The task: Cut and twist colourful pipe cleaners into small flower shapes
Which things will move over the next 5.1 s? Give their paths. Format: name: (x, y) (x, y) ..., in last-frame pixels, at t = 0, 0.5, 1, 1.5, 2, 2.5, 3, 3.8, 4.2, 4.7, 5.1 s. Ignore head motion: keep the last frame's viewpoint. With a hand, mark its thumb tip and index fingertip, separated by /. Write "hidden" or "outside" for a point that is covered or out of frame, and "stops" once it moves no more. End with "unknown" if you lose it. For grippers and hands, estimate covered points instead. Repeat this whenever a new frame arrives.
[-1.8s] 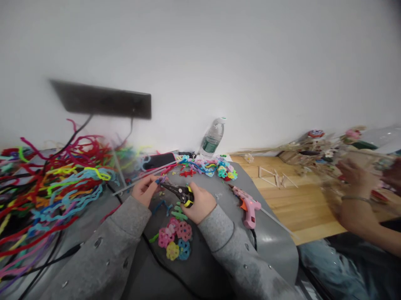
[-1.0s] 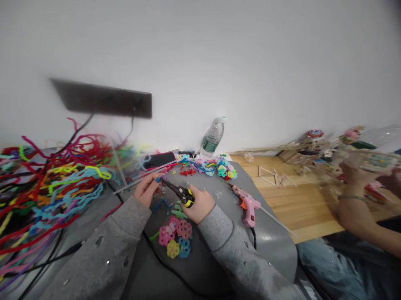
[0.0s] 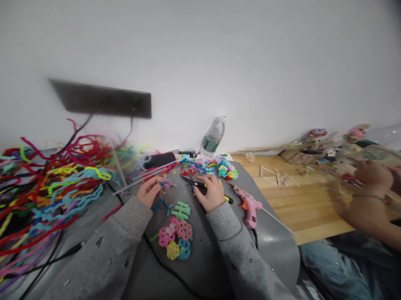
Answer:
left hand: (164, 183)/(164, 187) (164, 180)/(164, 184) (165, 182)/(164, 182) (166, 183)/(164, 185) (166, 185)/(162, 189) (165, 188)/(161, 191) (164, 180)/(163, 182) (167, 185)/(163, 188) (168, 184)/(164, 188) (172, 192)/(166, 193) (167, 185)/(164, 187)
right hand: (195, 187)/(196, 179) (167, 182)/(170, 183) (168, 180)/(168, 184) (169, 181)/(170, 182) (167, 182)/(171, 185) (165, 188)/(170, 188) (170, 180)/(171, 183) (169, 180)/(171, 184) (170, 180)/(172, 183) (171, 179)/(173, 183) (174, 177)/(174, 181)

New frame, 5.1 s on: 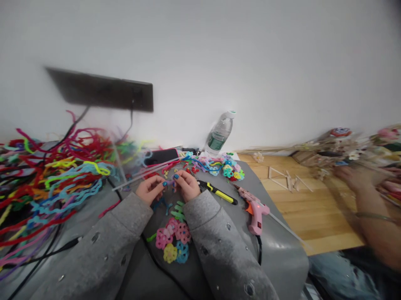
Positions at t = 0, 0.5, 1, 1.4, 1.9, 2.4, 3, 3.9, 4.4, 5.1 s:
right hand: (175, 175)/(175, 179) (173, 178)/(173, 180) (172, 179)/(172, 181) (174, 178)/(173, 180) (174, 178)/(174, 181) (173, 179)/(173, 181) (173, 179)/(174, 181) (171, 180)/(170, 178) (168, 185)/(168, 182) (170, 182)/(170, 180)

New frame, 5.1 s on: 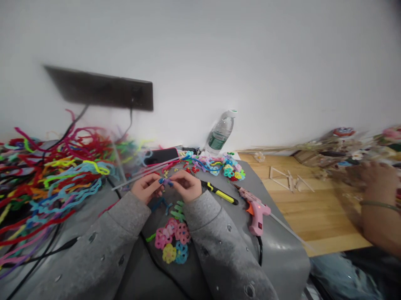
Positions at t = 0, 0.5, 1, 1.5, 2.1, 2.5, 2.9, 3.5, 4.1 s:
left hand: (163, 181)/(162, 182) (169, 185)/(166, 186) (167, 184)/(164, 185) (168, 187)/(164, 190) (168, 183)/(167, 184) (166, 186)/(164, 187) (167, 182)/(166, 181) (167, 181)/(164, 183) (164, 179)/(164, 181)

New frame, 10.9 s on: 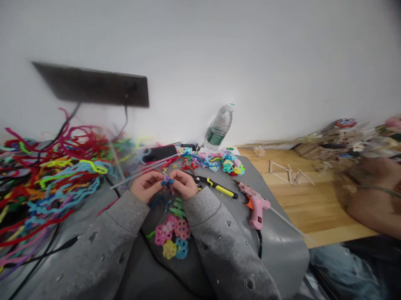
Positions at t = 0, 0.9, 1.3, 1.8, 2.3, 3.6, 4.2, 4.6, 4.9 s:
small purple pipe cleaner piece: (167, 181) (167, 184) (167, 181) (175, 182) (169, 187) (173, 207) (172, 208) (170, 205) (173, 207)
left hand: (166, 181)/(164, 179) (169, 182)/(165, 183) (165, 180)/(164, 180) (166, 182)/(169, 183) (168, 185)/(170, 189) (170, 208)/(171, 205) (170, 205)/(171, 205) (168, 199)/(168, 202) (169, 206)/(171, 203)
right hand: (169, 180)/(170, 181) (167, 180)/(170, 182) (167, 179)/(170, 179) (179, 186)/(182, 186) (178, 199)/(181, 197) (178, 204)/(177, 204) (211, 194)/(216, 195) unknown

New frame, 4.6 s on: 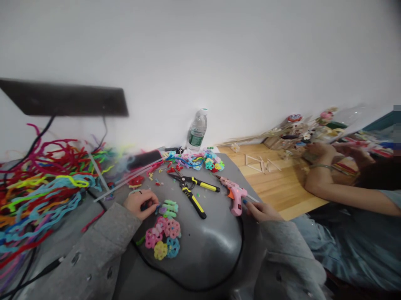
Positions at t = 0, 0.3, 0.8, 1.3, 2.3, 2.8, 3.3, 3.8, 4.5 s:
pink hot glue gun: (236, 193) (235, 193) (246, 191) (259, 187) (193, 213) (191, 211) (190, 212) (192, 212) (197, 212)
left hand: (156, 203)/(156, 206) (157, 210)/(159, 207) (161, 210)/(159, 210) (158, 204)/(156, 204) stops

